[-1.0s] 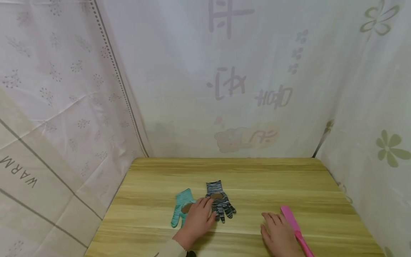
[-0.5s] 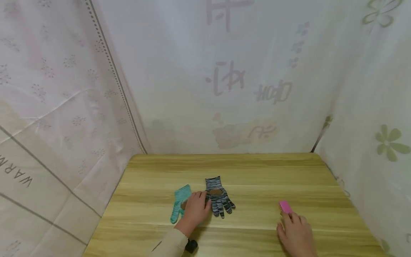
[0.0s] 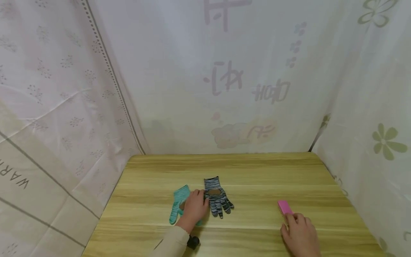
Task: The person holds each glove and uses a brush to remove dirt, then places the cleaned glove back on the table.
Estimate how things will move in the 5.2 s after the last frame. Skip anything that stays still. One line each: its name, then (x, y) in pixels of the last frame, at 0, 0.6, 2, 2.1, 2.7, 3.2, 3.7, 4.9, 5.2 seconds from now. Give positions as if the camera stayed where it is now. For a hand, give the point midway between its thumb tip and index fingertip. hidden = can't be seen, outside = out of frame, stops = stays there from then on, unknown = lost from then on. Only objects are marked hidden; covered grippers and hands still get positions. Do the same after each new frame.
black and gray striped glove: (217, 196) (218, 196) (219, 197) (219, 197) (219, 199) (222, 205) (227, 206) (230, 204) (230, 203)
pink brush: (288, 213) (292, 223) (291, 225) (290, 225) (282, 217) (272, 212) (260, 206) (243, 202) (243, 202)
left hand: (214, 195) (213, 192) (214, 191) (214, 191) (215, 191) (219, 197) (224, 194) (236, 192) (235, 191)
right hand: (291, 220) (298, 221) (297, 222) (296, 222) (287, 215) (277, 211) (263, 203) (247, 200) (248, 201)

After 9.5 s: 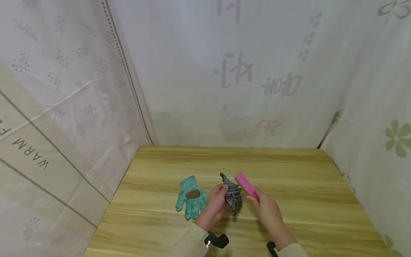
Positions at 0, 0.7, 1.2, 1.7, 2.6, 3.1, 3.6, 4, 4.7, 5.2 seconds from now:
pink brush: (250, 190) (251, 188) (247, 190) (244, 193) (240, 192) (241, 193) (244, 191) stops
right hand: (258, 192) (257, 191) (251, 193) (249, 197) (244, 195) (246, 197) (250, 194) (251, 195) stops

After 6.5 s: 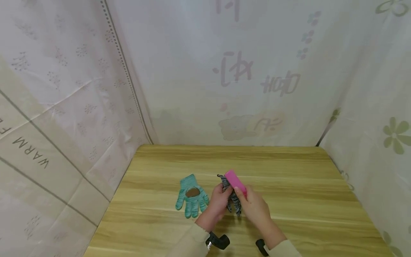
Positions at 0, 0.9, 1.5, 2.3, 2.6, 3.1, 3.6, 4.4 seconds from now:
black and gray striped glove: (232, 196) (228, 191) (228, 190) (228, 192) (227, 192) (227, 193) (226, 193) (227, 189)
left hand: (239, 183) (228, 181) (226, 180) (234, 180) (233, 180) stops
right hand: (246, 189) (249, 193) (252, 191) (244, 192) (244, 194) (247, 196) (249, 197) (252, 193)

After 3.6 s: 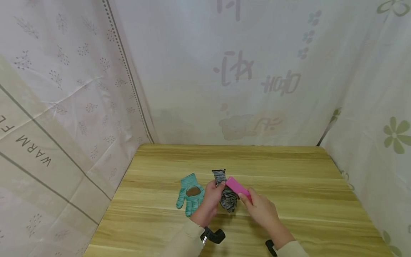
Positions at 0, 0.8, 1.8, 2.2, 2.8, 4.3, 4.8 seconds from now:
left hand: (228, 180) (230, 178) (236, 178) (233, 177) (236, 181) (234, 181) (233, 181)

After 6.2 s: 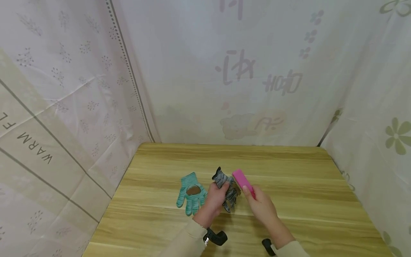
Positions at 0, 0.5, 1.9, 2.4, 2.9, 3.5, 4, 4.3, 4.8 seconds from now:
black and gray striped glove: (230, 189) (231, 191) (230, 190) (229, 191) (229, 190) (229, 189) (226, 185) stops
pink brush: (247, 186) (242, 186) (244, 187) (244, 188) (246, 189) (248, 188) (253, 190) (260, 191) (260, 190)
left hand: (234, 181) (238, 181) (234, 182) (233, 182) (232, 181) (232, 180) (225, 177) (226, 175) (229, 178)
right hand: (252, 189) (248, 191) (249, 189) (250, 191) (252, 193) (253, 192) (259, 194) (265, 196) (266, 194)

